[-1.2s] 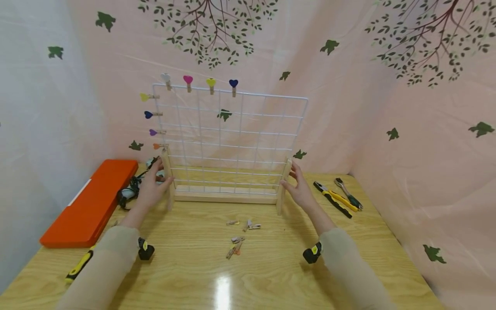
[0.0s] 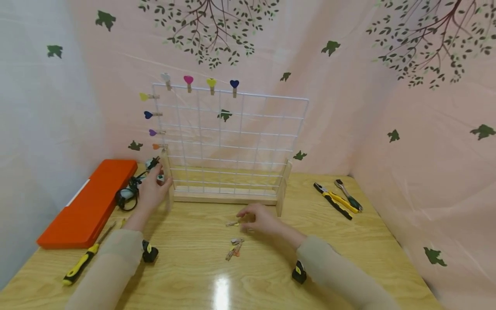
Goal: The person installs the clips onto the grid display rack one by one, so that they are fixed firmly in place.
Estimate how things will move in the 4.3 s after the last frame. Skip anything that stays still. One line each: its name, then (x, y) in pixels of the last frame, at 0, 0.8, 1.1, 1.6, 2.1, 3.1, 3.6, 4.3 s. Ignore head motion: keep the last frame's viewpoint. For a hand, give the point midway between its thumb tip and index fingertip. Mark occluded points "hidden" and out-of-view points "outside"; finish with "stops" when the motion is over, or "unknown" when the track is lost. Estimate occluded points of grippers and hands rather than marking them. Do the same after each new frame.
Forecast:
wooden clip with yellow heart: (233, 224) (244, 214) (250, 195) (269, 128) (260, 89) (256, 91) stops
right hand: (239, 222) (242, 214) (248, 196) (267, 121) (259, 83) (254, 81) (258, 138) (251, 218)

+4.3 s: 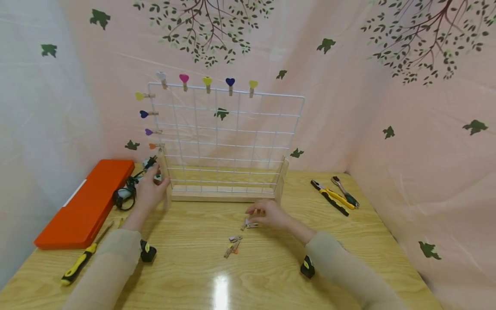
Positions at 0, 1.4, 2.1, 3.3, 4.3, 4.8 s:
wooden clip with white heart: (244, 224) (258, 181) (281, 96) (275, 91) stops
right hand: (248, 216) (259, 177) (282, 86) (277, 89) (257, 220) (253, 226)

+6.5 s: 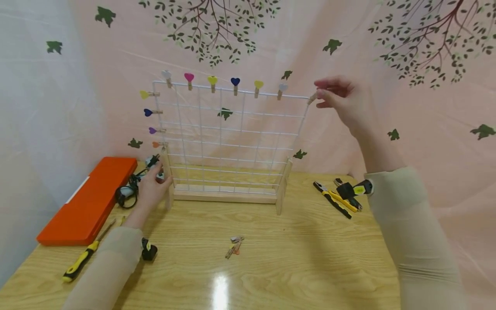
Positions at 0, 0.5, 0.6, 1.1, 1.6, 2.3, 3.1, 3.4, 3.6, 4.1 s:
wooden clip with white heart: (313, 97) (305, 89) (303, 89) (299, 93) stops
wooden clip with white heart: (235, 239) (235, 239) (235, 239) (235, 239) (235, 239) (235, 239) (235, 239) (238, 236) (241, 233) (255, 203)
right hand: (317, 91) (307, 81) (305, 82) (299, 86) (295, 107) (245, 223) (233, 240) (236, 237) (240, 233) (256, 202)

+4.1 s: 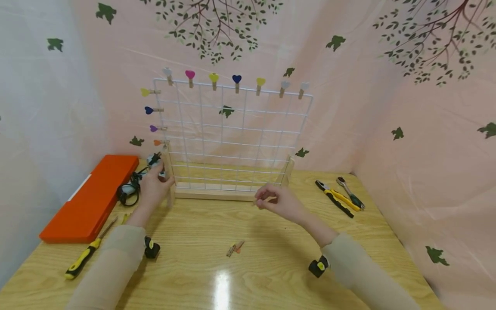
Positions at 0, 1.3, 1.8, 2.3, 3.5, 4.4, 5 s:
wooden clip with white heart: (257, 202) (313, 113) stops
wooden clip with orange heart: (239, 246) (239, 246) (239, 246) (239, 246) (240, 247) (274, 184) (311, 138)
right hand: (257, 201) (317, 112) (320, 113) (293, 162) (238, 251) (272, 184) (313, 138)

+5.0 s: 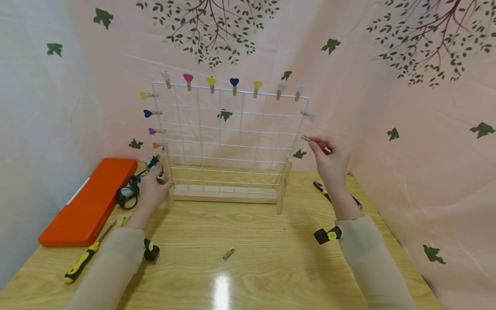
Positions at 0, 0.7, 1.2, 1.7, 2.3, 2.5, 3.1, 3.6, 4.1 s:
wooden clip with yellow heart: (229, 254) (229, 254) (229, 254) (229, 254) (229, 254) (229, 254) (231, 254) (239, 249) (262, 207)
right hand: (310, 140) (305, 131) (312, 133) (274, 181) (235, 242) (232, 249) (234, 252) (242, 247) (261, 207)

